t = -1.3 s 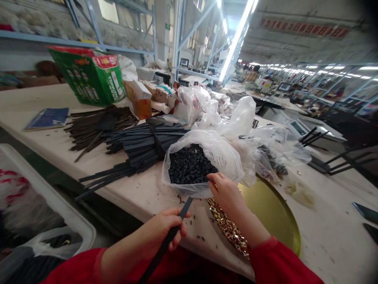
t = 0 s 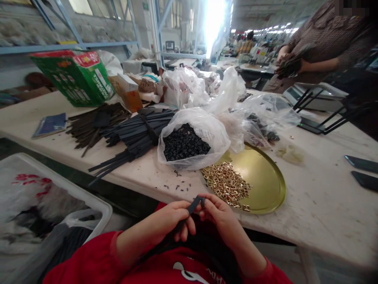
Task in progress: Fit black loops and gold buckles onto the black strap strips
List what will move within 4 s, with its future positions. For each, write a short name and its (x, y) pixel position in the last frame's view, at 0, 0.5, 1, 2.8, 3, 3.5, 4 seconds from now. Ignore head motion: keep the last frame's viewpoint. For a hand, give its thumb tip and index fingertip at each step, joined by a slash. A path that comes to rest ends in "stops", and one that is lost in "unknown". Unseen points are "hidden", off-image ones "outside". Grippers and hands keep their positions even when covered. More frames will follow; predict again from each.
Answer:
black strap strip: (187, 214) (195, 212) (194, 225) hidden (195, 198) (203, 204) (214, 196)
small black loop: (203, 202) (202, 210) (197, 223) hidden hidden hidden hidden
gold buckle: hidden hidden hidden (212, 175) (209, 185) (206, 200) hidden
left hand: (194, 216)/(202, 213) (196, 214)/(196, 223) (190, 226)/(188, 238) unknown
right hand: (203, 199)/(199, 197) (203, 207)/(198, 204) (199, 217)/(194, 217) (215, 177)/(213, 178) (211, 187)/(210, 188) (208, 200)/(207, 196) (207, 199)/(205, 197)

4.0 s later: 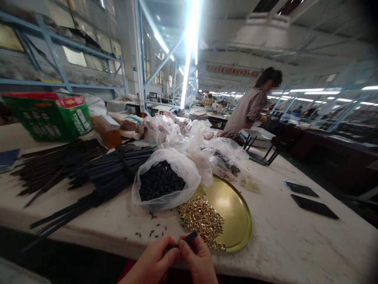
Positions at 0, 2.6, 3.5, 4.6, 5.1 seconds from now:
black strap strip: (188, 238) (169, 257) (158, 209) (170, 252) (173, 253)
left hand: (179, 250)/(177, 257) (161, 261)/(167, 250) (155, 212)/(153, 221) (168, 252)/(168, 265) (172, 261)/(176, 267)
right hand: (180, 242)/(180, 241) (167, 254)/(165, 254) (162, 208)/(161, 206) (176, 247)/(174, 246) (178, 254)/(176, 256)

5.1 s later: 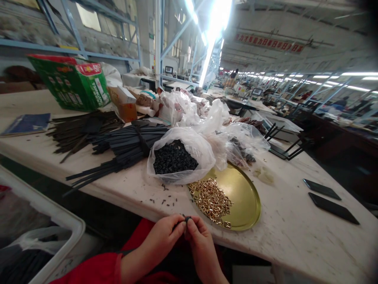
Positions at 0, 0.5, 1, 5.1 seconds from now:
black strap strip: (184, 220) (184, 230) (178, 243) hidden
left hand: (184, 226)/(187, 232) (180, 230)/(180, 226) (183, 246)/(185, 245) unknown
right hand: (189, 221)/(187, 223) (194, 228)/(185, 229) (190, 242)/(194, 251) unknown

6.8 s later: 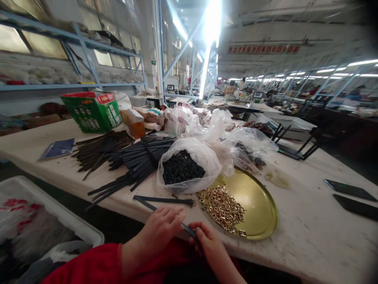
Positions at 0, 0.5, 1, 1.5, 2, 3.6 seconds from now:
black strap strip: (165, 215) (192, 217) (168, 210) (167, 217) (191, 203) (166, 234)
small black loop: hidden hidden hidden hidden (204, 197) (211, 227)
right hand: (192, 224)/(187, 228) (203, 202)/(199, 205) (193, 176)/(193, 176) (193, 175)/(192, 177) (203, 200)/(206, 197) (215, 225)/(213, 223)

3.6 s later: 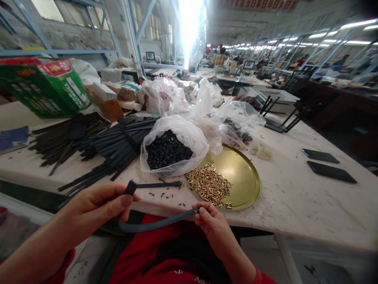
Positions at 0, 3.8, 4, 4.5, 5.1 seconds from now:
black strap strip: (148, 226) hidden hidden hidden (180, 206)

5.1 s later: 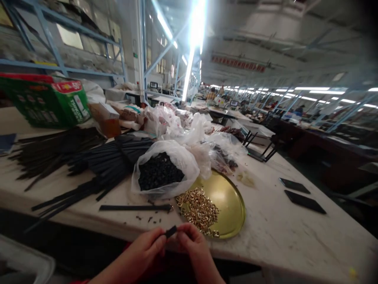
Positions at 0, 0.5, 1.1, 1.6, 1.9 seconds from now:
black strap strip: (169, 233) (163, 258) (168, 260) (166, 250) (156, 223)
gold buckle: (178, 231) (173, 247) (162, 262) (161, 251) hidden
left hand: (167, 240)/(165, 252) (167, 261)/(166, 272) (167, 267)/(160, 272) (163, 256)/(156, 257) (157, 225)/(157, 231)
right hand: (176, 237)/(176, 236) (173, 248)/(173, 251) (170, 259)/(168, 270) (163, 250)/(162, 261) (172, 185)/(170, 186)

